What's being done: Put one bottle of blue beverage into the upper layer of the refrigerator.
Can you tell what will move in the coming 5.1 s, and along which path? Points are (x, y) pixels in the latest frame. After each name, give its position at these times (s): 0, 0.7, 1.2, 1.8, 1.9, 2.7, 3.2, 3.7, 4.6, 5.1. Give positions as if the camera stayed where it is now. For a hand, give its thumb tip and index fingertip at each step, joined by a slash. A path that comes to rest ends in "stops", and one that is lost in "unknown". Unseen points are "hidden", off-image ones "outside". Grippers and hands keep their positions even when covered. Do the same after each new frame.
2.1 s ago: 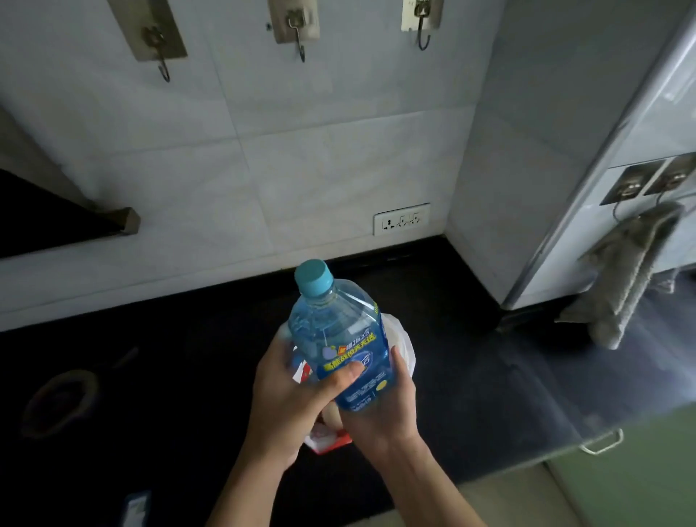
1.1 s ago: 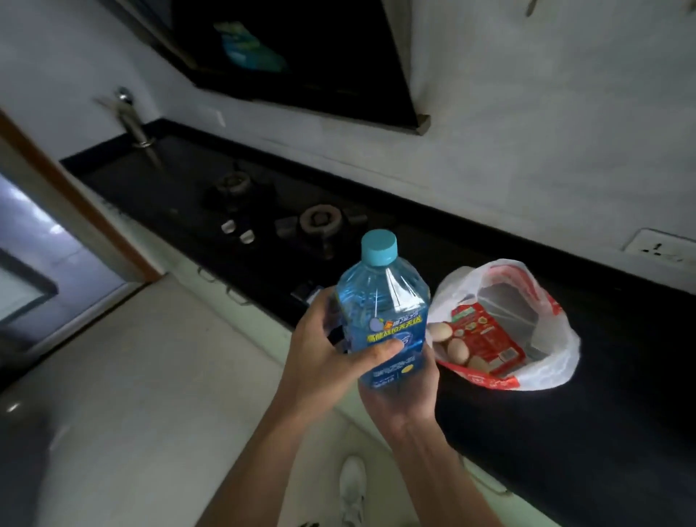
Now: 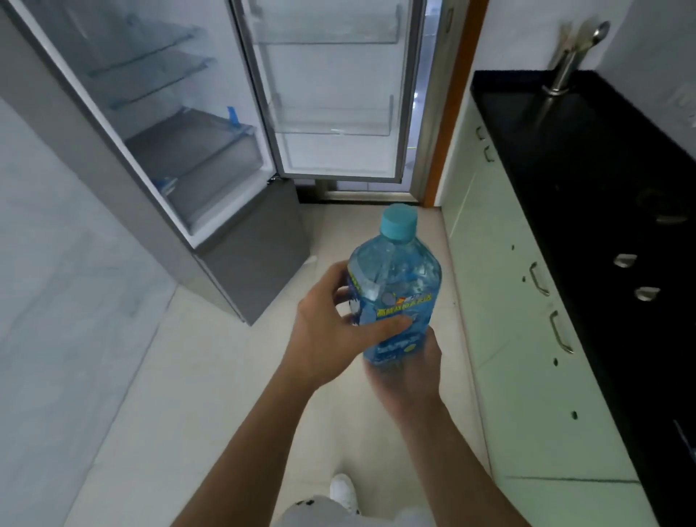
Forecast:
blue beverage bottle: (395, 291) (306, 164) (307, 91) (238, 77) (219, 67) outside outside outside outside outside
left hand: (406, 322)/(372, 267) (314, 171)/(289, 155) (317, 97)/(290, 88) (247, 82)/(222, 76) (227, 69)/(204, 64) (154, 2)/outside outside outside (138, 3)/outside (141, 16)/(117, 6)
right hand: (407, 316)/(381, 296) (322, 202)/(304, 193) (318, 135)/(298, 124) (254, 109)/(237, 110) (237, 100)/(221, 99) (172, 34)/(151, 23) (156, 5)/outside (158, 12)/(150, 13) (166, 41)/(169, 42) (165, 41)/(169, 42)

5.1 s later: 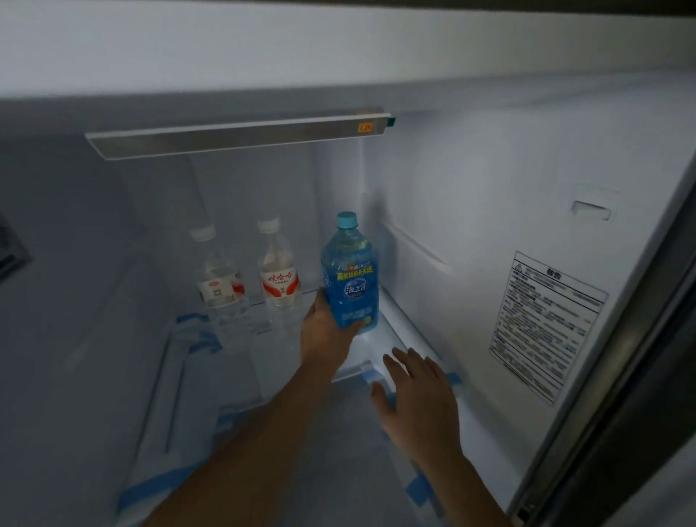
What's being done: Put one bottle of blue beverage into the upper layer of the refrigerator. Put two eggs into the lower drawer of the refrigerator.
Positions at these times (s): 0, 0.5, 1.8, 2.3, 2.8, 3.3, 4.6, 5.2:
left hand: (365, 319)/(338, 295) (354, 319)/(324, 288) outside outside unknown
right hand: (378, 386)/(388, 366) (378, 387)/(387, 368) outside outside unknown

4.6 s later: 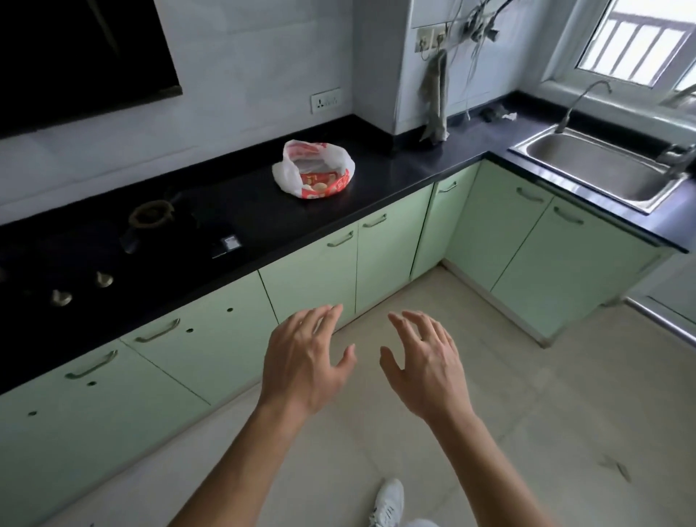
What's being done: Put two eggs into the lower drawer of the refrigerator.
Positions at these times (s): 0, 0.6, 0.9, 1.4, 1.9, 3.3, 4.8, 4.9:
light brown egg: (320, 187) (320, 187) (320, 187) (320, 187) (320, 187) (323, 186) (322, 137) (321, 141)
light brown egg: hidden hidden (333, 184) (333, 184) (333, 184) (335, 179) (343, 128) (344, 129)
left hand: (349, 346)/(335, 311) (389, 253)/(374, 234) (379, 209)/(367, 193) (351, 163)/(343, 155) (338, 161)/(326, 154) (332, 180)/(310, 178) (334, 124)/(326, 135) (332, 130)/(326, 136)
right hand: (385, 351)/(394, 319) (410, 263)/(413, 243) (395, 218)/(399, 203) (365, 168)/(370, 155) (357, 154)/(356, 145) (332, 185)/(335, 180) (335, 131)/(337, 128) (335, 131)/(337, 130)

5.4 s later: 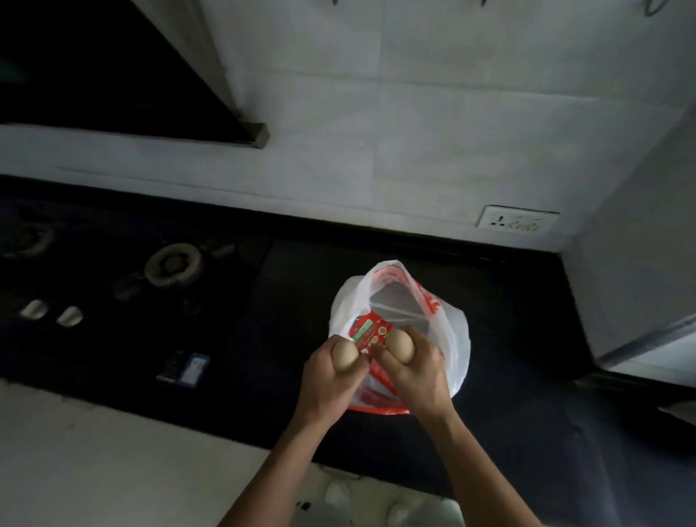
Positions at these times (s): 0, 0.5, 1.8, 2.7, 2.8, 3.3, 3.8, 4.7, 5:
light brown egg: (345, 354) (255, 459) hidden hidden hidden hidden hidden hidden hidden
light brown egg: (399, 346) (327, 405) hidden hidden hidden hidden hidden hidden hidden
left hand: (369, 358)/(361, 362) (284, 440)/(275, 458) unknown
right hand: (373, 347)/(382, 338) (300, 423)/(313, 416) unknown

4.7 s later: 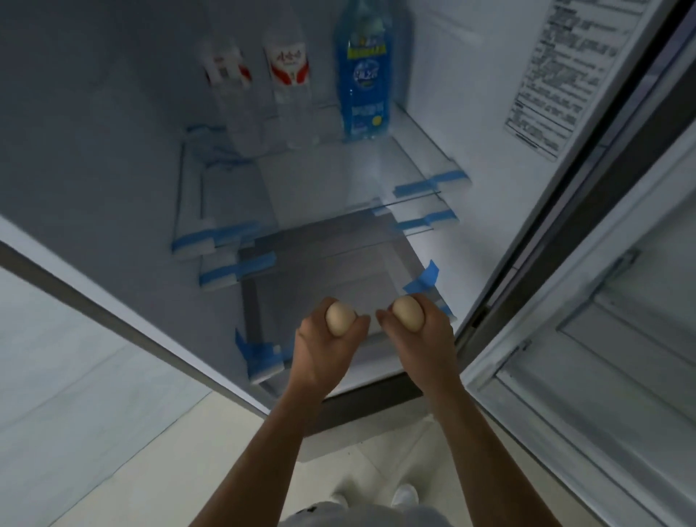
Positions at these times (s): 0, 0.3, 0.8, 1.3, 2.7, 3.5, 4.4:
light brown egg: (340, 318) (334, 301) (310, 311) (313, 317) (316, 322) (304, 323) (304, 323)
light brown egg: (408, 313) (398, 289) (383, 300) (367, 314) (357, 325) (365, 321) (365, 321)
left hand: (364, 319)/(353, 321) (355, 302)/(342, 305) (333, 315)/(319, 317) (331, 328)/(310, 323) (344, 334)/(315, 329) (324, 367)/(295, 337) (317, 382)/(293, 337)
right hand: (377, 315)/(390, 310) (369, 295)/(380, 290) (358, 310)/(370, 305) (355, 323)/(363, 313) (343, 340)/(360, 324) (363, 346)/(388, 314) (389, 369)/(368, 380)

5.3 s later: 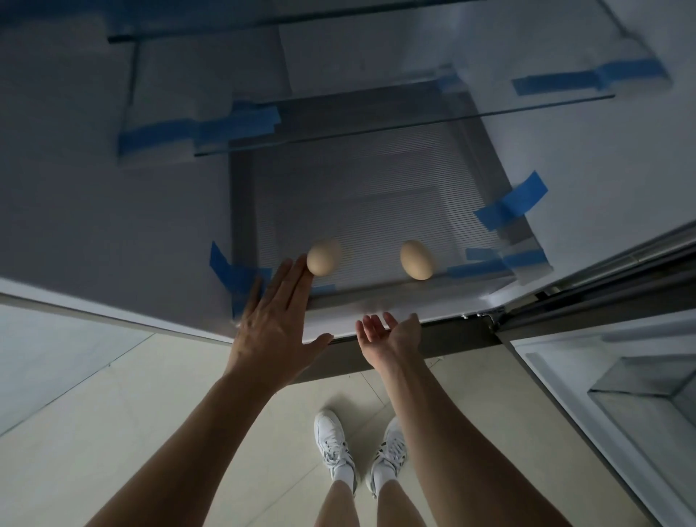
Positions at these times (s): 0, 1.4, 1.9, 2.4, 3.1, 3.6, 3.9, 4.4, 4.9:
light brown egg: (324, 258) (324, 258) (324, 258) (324, 258) (324, 258) (321, 253) (344, 353) (349, 372) (343, 360)
light brown egg: (416, 260) (416, 260) (416, 260) (416, 260) (416, 260) (412, 256) (427, 304) (407, 358) (392, 353)
clear plastic refrigerator drawer: (381, 306) (410, 386) (414, 417) (400, 413) stops
left hand: (329, 338)/(306, 266) (327, 323)/(308, 265) (328, 322)/(310, 267) (327, 319)/(307, 269) (345, 266)/(319, 229) (352, 279)/(332, 254) (379, 350)/(356, 317) (378, 378)/(354, 353) (364, 368)/(342, 357)
right hand: (406, 314)/(378, 313) (445, 406)/(402, 394) (433, 427)/(414, 427) (527, 475)/(498, 477) (390, 259)/(426, 230) (389, 259)/(420, 242) (397, 306)/(414, 305) (389, 369)/(404, 352) (377, 370)/(388, 347)

